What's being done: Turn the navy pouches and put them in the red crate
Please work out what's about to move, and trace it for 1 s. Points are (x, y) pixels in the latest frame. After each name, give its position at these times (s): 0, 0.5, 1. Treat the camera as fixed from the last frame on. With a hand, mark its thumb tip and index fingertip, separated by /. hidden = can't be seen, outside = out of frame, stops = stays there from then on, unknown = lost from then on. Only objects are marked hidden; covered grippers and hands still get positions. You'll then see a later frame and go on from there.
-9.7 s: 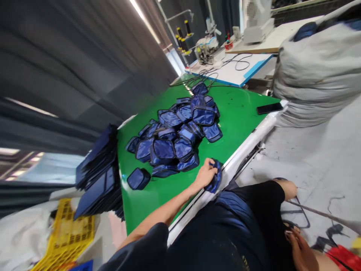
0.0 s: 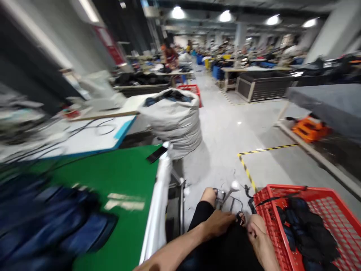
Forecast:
navy pouch: (93, 232) (93, 232) (120, 220)
left hand: (235, 223)/(235, 225) (175, 208)/(176, 202) (133, 223)/(133, 228)

